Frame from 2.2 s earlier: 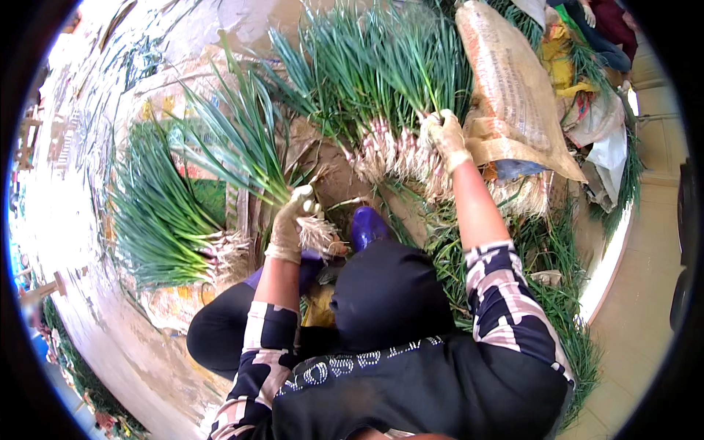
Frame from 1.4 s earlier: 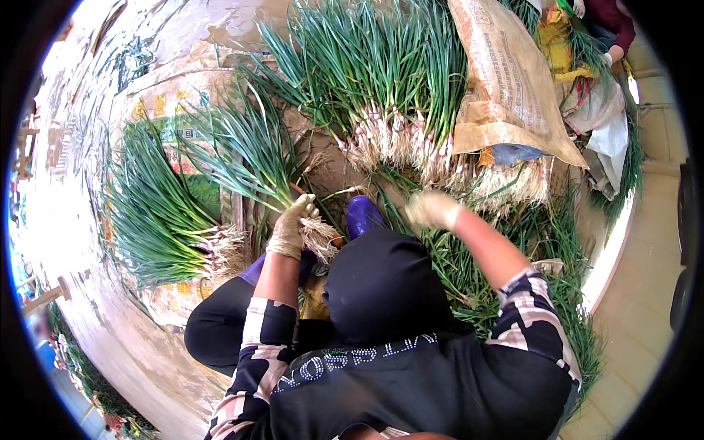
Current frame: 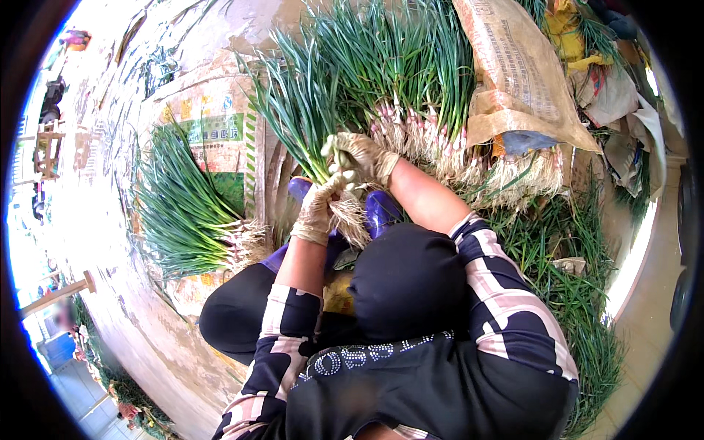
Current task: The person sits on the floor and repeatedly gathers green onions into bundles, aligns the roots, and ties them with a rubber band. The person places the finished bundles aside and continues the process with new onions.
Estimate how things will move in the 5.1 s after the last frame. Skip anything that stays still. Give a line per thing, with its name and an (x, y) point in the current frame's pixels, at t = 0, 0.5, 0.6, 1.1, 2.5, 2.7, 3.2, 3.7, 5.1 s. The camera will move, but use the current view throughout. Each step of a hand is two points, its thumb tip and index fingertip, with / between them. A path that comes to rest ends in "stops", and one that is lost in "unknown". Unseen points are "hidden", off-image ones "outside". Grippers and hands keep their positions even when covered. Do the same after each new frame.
bunch of green onions: (310, 148) (297, 137) (289, 137) (309, 160) (296, 161) (283, 142) (297, 151) (280, 161) (325, 147)
left hand: (339, 177)/(343, 171) (331, 161)/(335, 151) (324, 159)/(330, 150) (342, 172)/(349, 171) (321, 181)/(325, 180) (326, 170)/(329, 165) (324, 178)/(328, 168) (302, 189)/(307, 169) (342, 175)/(347, 170)
right hand: (339, 137)/(332, 152) (385, 150)/(402, 148) (391, 119)/(411, 115) (391, 136)/(392, 137) (419, 83)/(416, 88) (388, 93)/(384, 100) (384, 196)/(388, 197) (417, 78)/(419, 77) (414, 142)/(419, 140)

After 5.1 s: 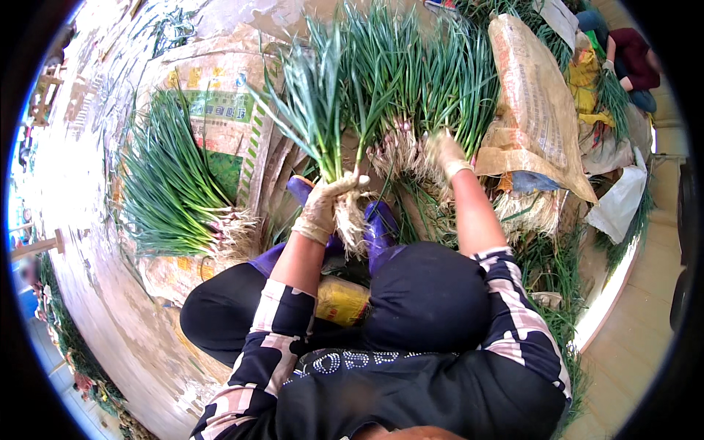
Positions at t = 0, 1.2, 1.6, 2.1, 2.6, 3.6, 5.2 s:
bunch of green onions: (327, 148) (318, 159) (295, 148) (310, 158) (316, 163) (307, 156) (316, 159)
left hand: (341, 179)/(346, 175) (330, 184)/(343, 184) (326, 188)/(333, 167) (329, 192)/(343, 184) (329, 194)/(341, 191) (332, 192)/(342, 190) (340, 191)/(347, 188)
right hand: (409, 155)/(412, 154) (414, 149)/(426, 146) (411, 140)/(414, 138) (389, 135)/(384, 133) (362, 154)/(360, 149) (346, 158)/(343, 160) (366, 174)/(370, 172)

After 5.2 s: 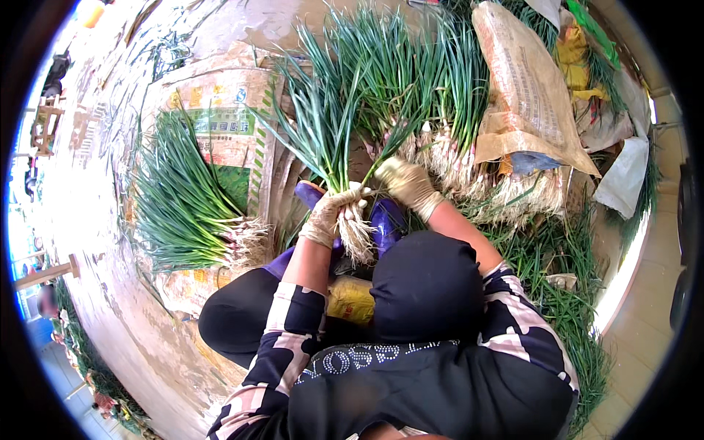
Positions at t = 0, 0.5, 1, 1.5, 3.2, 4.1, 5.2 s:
bunch of green onions: (331, 159) (321, 162) (312, 151) (249, 166) (317, 144) (285, 162) (285, 164)
left hand: (356, 190)/(363, 187) (345, 191)/(351, 186) (340, 190)/(345, 183) (272, 180)/(281, 175) (346, 173)/(351, 168) (313, 189)/(317, 185) (302, 183)/(311, 174)
right hand: (381, 171)/(384, 169) (358, 166)/(358, 170) (381, 151)/(367, 161) (417, 203)/(415, 191) (412, 135)/(409, 143) (368, 207)/(371, 218) (383, 209)/(394, 210)

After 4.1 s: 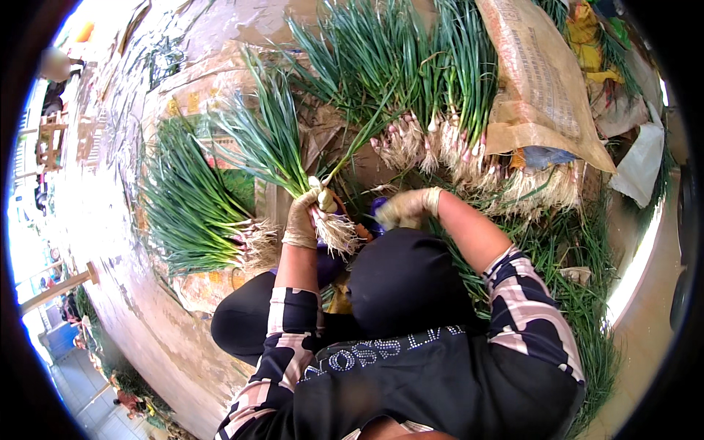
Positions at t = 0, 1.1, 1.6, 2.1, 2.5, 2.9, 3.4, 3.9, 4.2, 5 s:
bunch of green onions: (286, 165) (286, 166) (278, 170) (314, 160) (313, 161) (312, 165) (255, 159) (290, 167) (302, 167) (305, 162)
single green onion: hidden hidden (434, 67) (351, 143) (349, 146) (349, 149) hidden hidden hidden hidden
left hand: (316, 191)/(320, 186) (305, 184)/(314, 174) (300, 195)/(302, 183) (343, 181)/(353, 174) (338, 188)/(348, 181) (341, 196)/(346, 190) (277, 183)/(285, 167) (299, 184)/(318, 164) (320, 187)/(337, 172) (327, 191)/(333, 180)
right hand: (376, 203)/(379, 213) (392, 204)/(403, 203) (434, 85)/(432, 92) (373, 187)/(376, 187) (355, 175)/(350, 181) (387, 198)/(380, 189) (418, 115)/(422, 113) (440, 252)/(445, 248) (416, 159)/(429, 144) (467, 106)/(476, 113)

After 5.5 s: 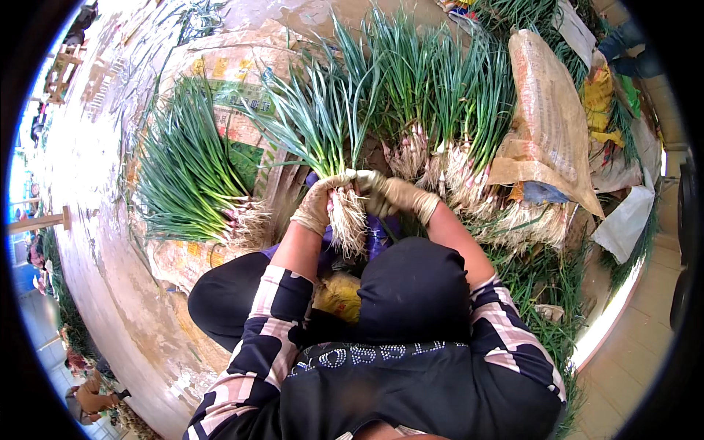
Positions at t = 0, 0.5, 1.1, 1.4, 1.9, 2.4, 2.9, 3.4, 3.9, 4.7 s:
bunch of green onions: (329, 152) (324, 157) (307, 155) (332, 147) (314, 160) (339, 145) (325, 156) (323, 157) (323, 161) (316, 149)
left hand: (345, 178)/(367, 173) (335, 183)/(342, 171) (325, 185)/(333, 169) (355, 182)/(362, 174) (326, 181)/(338, 167) (355, 174)/(373, 168) (332, 180)/(351, 168) (330, 188)/(343, 182) (323, 193)/(335, 190) (329, 192)/(341, 183)
right hand: (374, 172)/(370, 196) (407, 136)/(392, 147) (445, 137)/(452, 140) (380, 151)/(380, 155) (450, 140)/(453, 142) (396, 185)/(397, 179) (434, 154)/(448, 148) (358, 157)/(361, 147) (422, 112)/(421, 110) (410, 219)/(407, 203)

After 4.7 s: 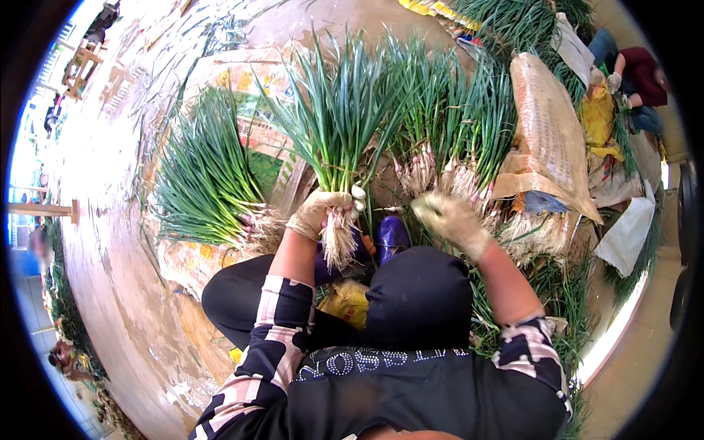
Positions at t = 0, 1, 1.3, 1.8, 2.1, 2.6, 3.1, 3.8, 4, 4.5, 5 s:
bunch of green onions: (336, 159) (314, 165) (342, 152) (361, 174) (356, 163) (315, 158) (345, 159) (355, 175) (351, 172) (339, 169) (346, 171)
single green onion: hidden hidden hidden hidden hidden hidden (450, 147) (408, 145) (395, 155) (369, 163) hidden
left hand: (347, 198)/(357, 191) (331, 190)/(341, 179) (359, 189)/(364, 178) (365, 211)/(372, 209) (360, 194)/(368, 189) (324, 175)/(341, 161) (356, 185)/(375, 174) (368, 207)/(379, 201) (364, 202)/(373, 201) (351, 198)/(364, 195) (358, 205)/(363, 204)
right hand: (420, 226)/(416, 213) (451, 149)/(464, 152) (437, 145)/(435, 150) (381, 186)/(385, 182) (397, 153)/(390, 166) (448, 168)/(453, 173) (436, 174)/(438, 167) (395, 180)/(388, 170) (381, 184)/(380, 182) (421, 239)/(424, 234) (362, 182)/(368, 181)

